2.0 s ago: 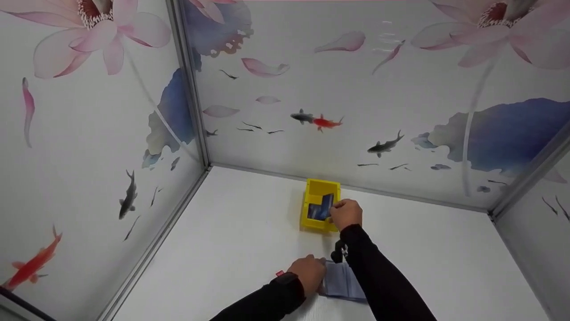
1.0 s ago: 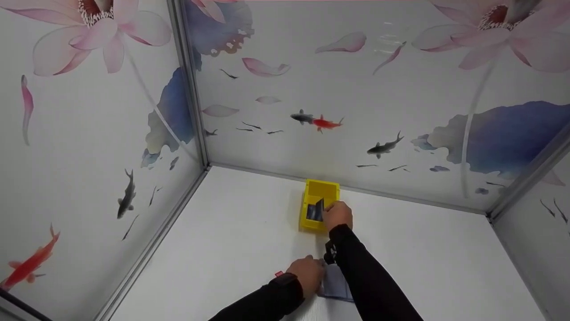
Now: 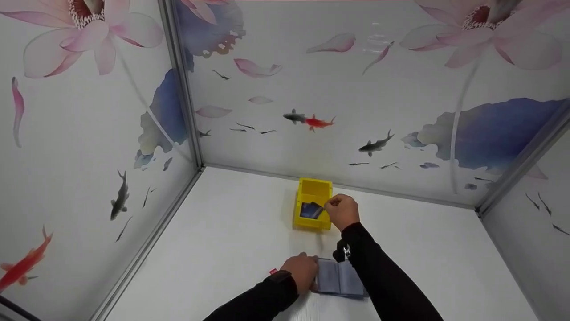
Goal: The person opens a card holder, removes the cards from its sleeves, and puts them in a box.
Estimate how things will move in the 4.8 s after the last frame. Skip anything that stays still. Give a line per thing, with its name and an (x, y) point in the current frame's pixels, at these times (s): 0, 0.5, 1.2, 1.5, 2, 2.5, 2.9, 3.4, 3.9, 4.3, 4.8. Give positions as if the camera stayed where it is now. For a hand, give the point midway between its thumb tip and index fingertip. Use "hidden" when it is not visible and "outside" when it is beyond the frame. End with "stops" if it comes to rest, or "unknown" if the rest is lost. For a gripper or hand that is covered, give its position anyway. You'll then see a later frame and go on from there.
right hand: (330, 206) (343, 226) (329, 274) (330, 272) (339, 265) (352, 267) (353, 267) (342, 268) stops

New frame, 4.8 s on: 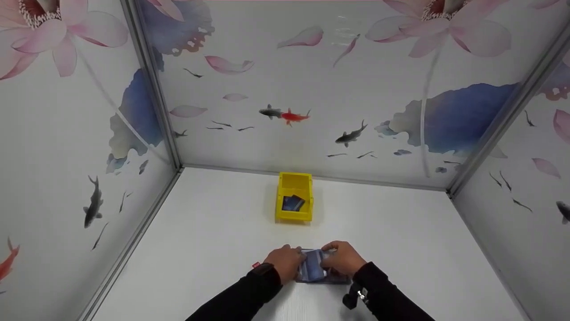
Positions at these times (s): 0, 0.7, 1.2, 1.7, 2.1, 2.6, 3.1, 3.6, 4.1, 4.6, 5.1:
dark blue card: (314, 265) (327, 259) (329, 250) (316, 222) (306, 206) (300, 197) (298, 197) (293, 200) stops
right hand: (325, 259) (336, 254) (338, 246) (325, 223) (314, 208) (309, 203) (301, 202) (296, 209) (293, 209) (295, 203) (310, 227)

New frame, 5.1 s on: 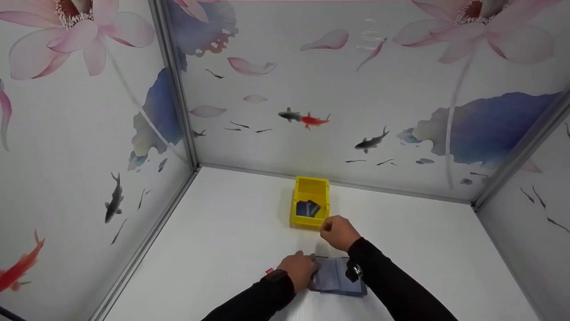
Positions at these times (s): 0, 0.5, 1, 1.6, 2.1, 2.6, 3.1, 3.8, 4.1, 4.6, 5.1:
dark blue card: hidden hidden hidden (326, 274) (326, 274) (326, 274) (326, 274) (326, 273) (326, 273) (330, 270) (339, 261)
left hand: (318, 280) (321, 275) (325, 270) (321, 278) (321, 278) (321, 278) (322, 277) (322, 275) (320, 275) stops
right hand: (326, 235) (326, 267) (330, 273) (346, 259) (353, 264) (355, 266) (341, 266) (337, 270) (338, 274) (340, 268) (347, 257)

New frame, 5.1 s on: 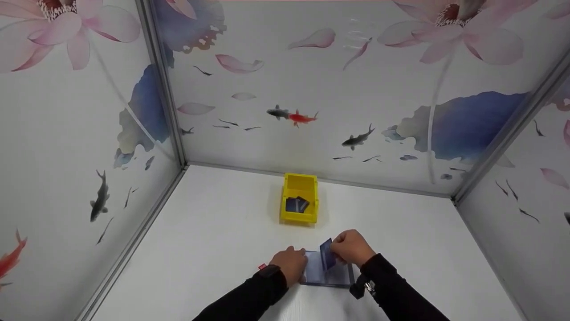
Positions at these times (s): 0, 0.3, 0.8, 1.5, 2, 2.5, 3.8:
dark blue card: (328, 254) (322, 235) (310, 206) (305, 199) (297, 200) stops
right hand: (336, 250) (330, 231) (319, 204) (311, 199) (304, 203) (302, 202) (320, 255)

